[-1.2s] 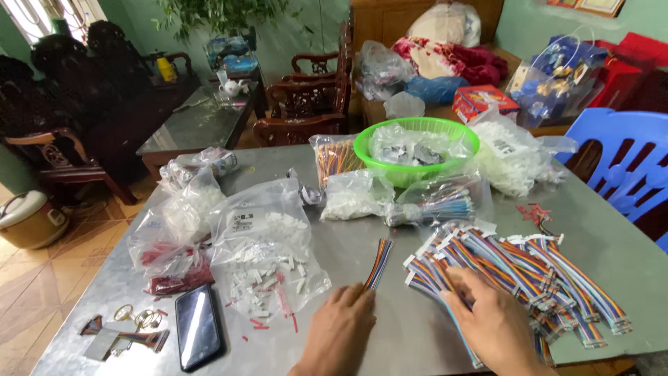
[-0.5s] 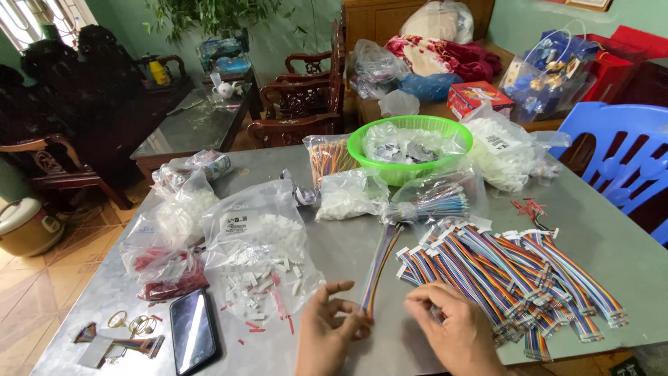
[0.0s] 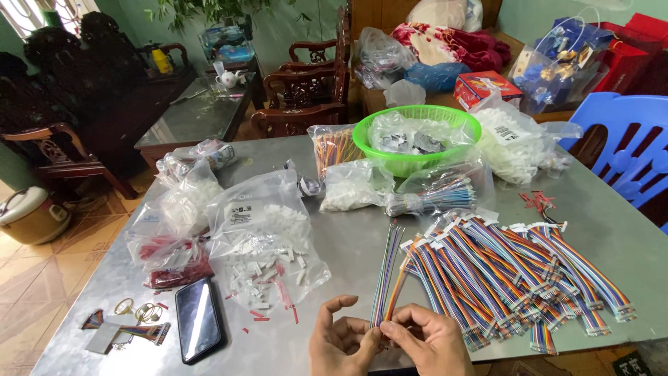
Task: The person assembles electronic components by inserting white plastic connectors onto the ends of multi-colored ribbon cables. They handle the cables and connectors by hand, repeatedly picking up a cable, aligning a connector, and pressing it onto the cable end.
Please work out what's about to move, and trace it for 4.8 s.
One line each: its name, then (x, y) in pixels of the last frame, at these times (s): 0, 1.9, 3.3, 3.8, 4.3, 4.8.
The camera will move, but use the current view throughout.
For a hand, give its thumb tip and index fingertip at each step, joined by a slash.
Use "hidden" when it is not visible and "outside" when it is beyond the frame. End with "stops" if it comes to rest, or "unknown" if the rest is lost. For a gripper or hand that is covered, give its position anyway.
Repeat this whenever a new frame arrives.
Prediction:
multi-colored ribbon cable: (388, 280) (405, 340) (397, 353) (410, 342) (385, 320) (387, 320)
right hand: (384, 324)/(385, 333) (391, 322)/(394, 329) (374, 334)/(376, 345) (393, 321)/(391, 331) (383, 326)/(384, 332) (388, 326)/(384, 333)

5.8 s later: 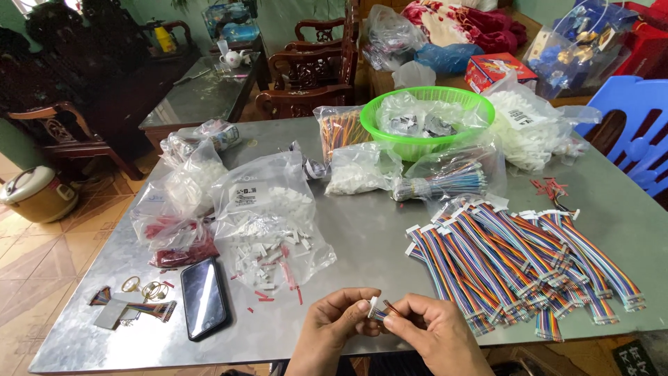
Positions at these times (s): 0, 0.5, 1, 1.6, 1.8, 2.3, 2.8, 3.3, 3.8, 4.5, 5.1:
multi-colored ribbon cable: (386, 313) (393, 316) (401, 333) (388, 313) (386, 314) (390, 313) (389, 313) (390, 313) (389, 307) stops
left hand: (368, 304)/(378, 296) (370, 319)/(380, 300) (368, 318)/(378, 303) (370, 315)/(379, 299) (371, 317)/(383, 302) (370, 313)/(380, 299) (373, 315)/(380, 300) (372, 315)/(383, 304) (374, 305)/(379, 304) (376, 302)/(371, 318) (378, 297)/(375, 311)
right hand: (384, 318)/(384, 329) (389, 326)/(398, 339) (386, 318)/(391, 334) (384, 316)/(387, 331) (385, 317)/(385, 329) (384, 319)/(386, 331) (385, 318)/(384, 328) (383, 320)/(379, 327) (385, 315)/(385, 326) (383, 316)/(379, 319) (385, 316)/(385, 324)

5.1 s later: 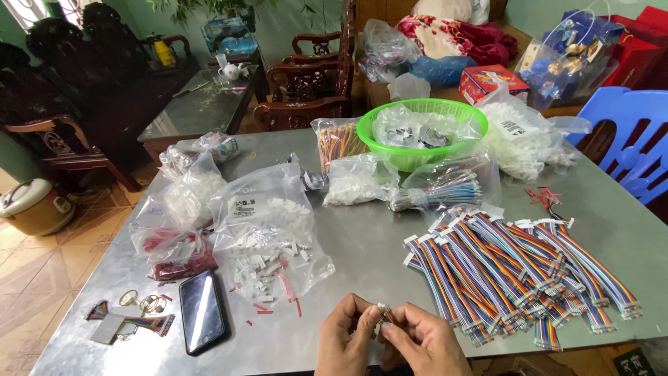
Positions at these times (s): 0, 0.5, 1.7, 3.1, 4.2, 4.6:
multi-colored ribbon cable: (385, 320) (415, 338) (398, 336) (393, 356) (401, 358) (401, 356)
white plastic connector: (381, 308) (409, 281) (398, 285) (374, 327) stops
left hand: (377, 307)/(374, 322) (412, 350)/(411, 355) (380, 366)/(377, 350) (369, 320)/(375, 314) (382, 330)/(381, 321) (379, 326)/(378, 316)
right hand: (384, 326)/(385, 335) (409, 295)/(406, 298) (406, 307)/(408, 315) (392, 330)/(391, 340) (394, 332)/(397, 345) (389, 327)/(394, 339)

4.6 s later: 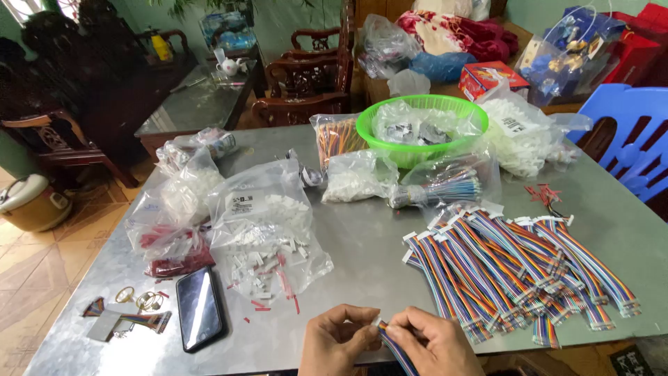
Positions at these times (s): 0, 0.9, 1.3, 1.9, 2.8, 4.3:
bunch of ribbon cables with white connectors: (510, 267) (502, 271) (491, 270) (498, 268) (425, 261) (386, 246)
small red scraps: (543, 193) (543, 193) (543, 193) (543, 193) (543, 193) (515, 254)
left hand: (378, 324)/(377, 314) (451, 316)/(406, 259) (491, 313)/(437, 250) (499, 325)/(443, 253) (412, 262)/(386, 223) (431, 302)/(431, 300)
right hand: (388, 325)/(393, 337) (463, 247)/(472, 236) (528, 242)/(538, 243) (555, 220)/(572, 209) (519, 229)/(528, 224) (495, 225)/(518, 195)

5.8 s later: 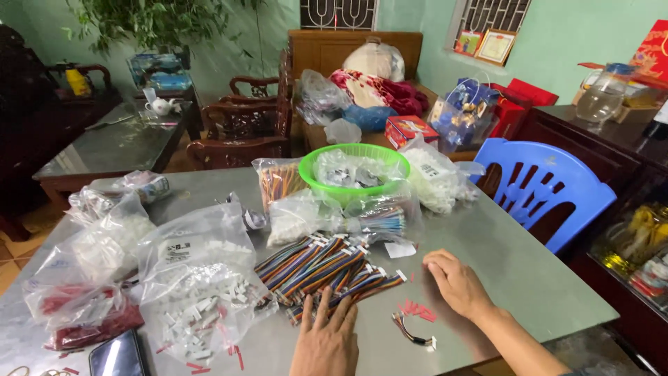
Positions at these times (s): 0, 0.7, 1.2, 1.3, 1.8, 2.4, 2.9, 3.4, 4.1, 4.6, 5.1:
bunch of ribbon cables with white connectors: (318, 274) (324, 275) (324, 275) (324, 275) (324, 275) (324, 275) (324, 275) (324, 275) (324, 275) (342, 282) (358, 284)
short dark wire harness: (412, 336) (412, 336) (412, 336) (412, 336) (412, 336) (426, 339) (425, 329) (375, 372) (240, 371) hidden hidden
left hand: (352, 333)/(355, 300) (355, 334)/(353, 301) (355, 336)/(353, 302) (354, 335)/(353, 302) (358, 328)/(362, 308) (457, 345)/(432, 285) (426, 336)/(429, 310) outside/(383, 350) outside/(256, 345) (339, 291)/(287, 257) (358, 298)/(312, 251)
right hand: (431, 262)/(422, 264) (430, 289)/(410, 278) (440, 263)/(422, 251) (436, 256)/(415, 243) (439, 296)/(417, 279) (467, 283)/(450, 276) (460, 285)/(450, 283) (457, 288)/(451, 288) (440, 292)/(434, 289) (392, 320)/(385, 312) (383, 319)/(373, 302)

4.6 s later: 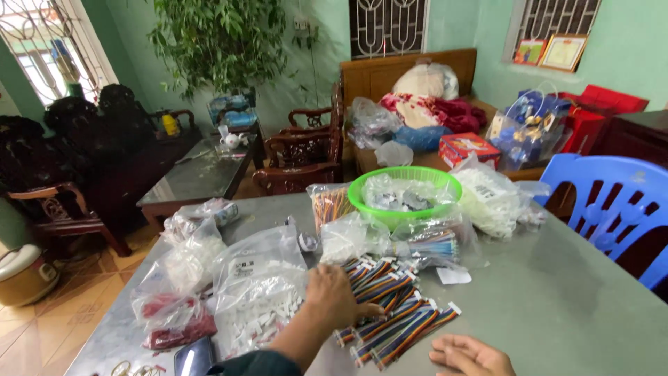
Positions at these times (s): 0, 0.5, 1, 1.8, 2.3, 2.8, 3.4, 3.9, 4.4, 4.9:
bunch of ribbon cables with white connectors: (388, 305) (405, 307) (413, 307) (420, 312) (417, 300) (417, 280) (405, 284) (409, 286) (414, 283) (407, 281)
left hand: (387, 314)/(338, 278) (405, 322)/(361, 273) (430, 333)/(395, 318) (428, 349)/(419, 329) (423, 339)/(408, 296) (431, 318)/(392, 257) (418, 310)/(398, 260) (413, 306)/(405, 270) (430, 304)/(419, 270) (427, 307)/(409, 287)
right hand: (445, 351)/(438, 341) (435, 348)/(425, 329) (424, 313)/(407, 314) (434, 314)/(414, 310) (448, 298)/(413, 302) (425, 314)/(409, 289) (389, 315)/(394, 282) (386, 310)/(400, 274) (400, 302)/(398, 271) (435, 295)/(449, 231)

